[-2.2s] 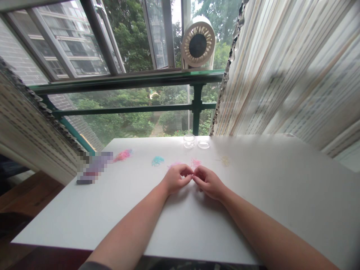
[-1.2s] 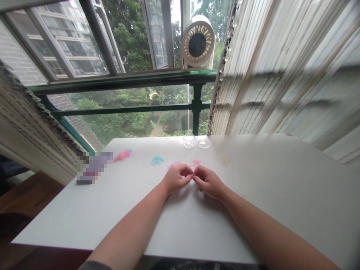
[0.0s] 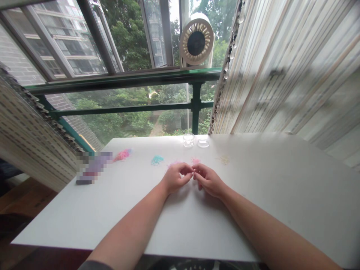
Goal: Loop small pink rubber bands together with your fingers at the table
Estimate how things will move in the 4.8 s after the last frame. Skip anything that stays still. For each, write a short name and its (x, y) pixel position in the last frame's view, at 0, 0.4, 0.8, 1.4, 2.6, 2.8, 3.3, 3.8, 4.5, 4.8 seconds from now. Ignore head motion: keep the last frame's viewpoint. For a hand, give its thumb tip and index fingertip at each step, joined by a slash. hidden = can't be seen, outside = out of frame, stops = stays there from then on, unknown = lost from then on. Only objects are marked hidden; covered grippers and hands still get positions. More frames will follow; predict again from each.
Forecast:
right hand: (193, 174)/(191, 172) (193, 175)/(195, 178) (193, 175)/(196, 179) (194, 174)/(195, 177) (194, 176)/(196, 179) stops

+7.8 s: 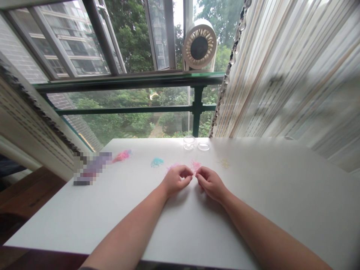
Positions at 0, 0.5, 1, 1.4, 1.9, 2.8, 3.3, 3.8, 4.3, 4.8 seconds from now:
small pink rubber band: (194, 174) (193, 173) (193, 174) (193, 174) (193, 173) (203, 168) hidden hidden hidden hidden
left hand: (191, 178)/(193, 177) (189, 175)/(190, 173) (190, 175)/(191, 174) (191, 176)/(192, 174) (191, 175)/(191, 173) (150, 157)/(150, 156) (130, 168)/(129, 165) (137, 167)/(128, 163) (135, 166)/(127, 163) (147, 162)/(148, 160)
right hand: (197, 176)/(198, 180) (197, 176)/(198, 179) (195, 177)/(197, 178) (196, 177)/(197, 178) (196, 178)/(197, 178) (207, 168)/(204, 169) (213, 164)/(210, 164) (196, 178)/(195, 180) stops

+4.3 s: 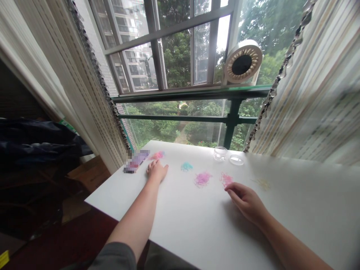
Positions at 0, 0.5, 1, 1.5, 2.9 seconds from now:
small pale yellow rubber band: hidden (180, 162) (228, 185) (228, 186) (227, 189)
left hand: (167, 165)/(161, 161) (179, 164)/(180, 162) (229, 185)/(227, 182) (227, 190)/(226, 184) (224, 192)/(224, 192)
right hand: (227, 192)/(226, 194) (227, 191)/(225, 194) (229, 188)/(228, 186) (229, 187)/(230, 190) (228, 190)/(231, 192)

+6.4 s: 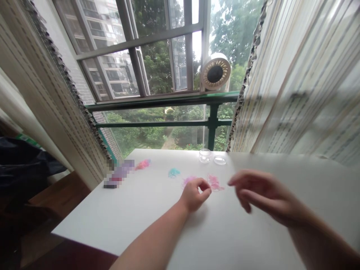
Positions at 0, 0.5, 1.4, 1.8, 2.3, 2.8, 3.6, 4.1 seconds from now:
small pale yellow rubber band: (211, 191) (212, 190) (246, 178) hidden hidden hidden hidden hidden
left hand: (209, 192)/(210, 192) (209, 191)/(210, 192) (208, 187)/(207, 188) (203, 182)/(201, 183) (150, 170)/(152, 170) (151, 176)/(149, 172) (146, 171)/(139, 168) (146, 171)/(143, 165)

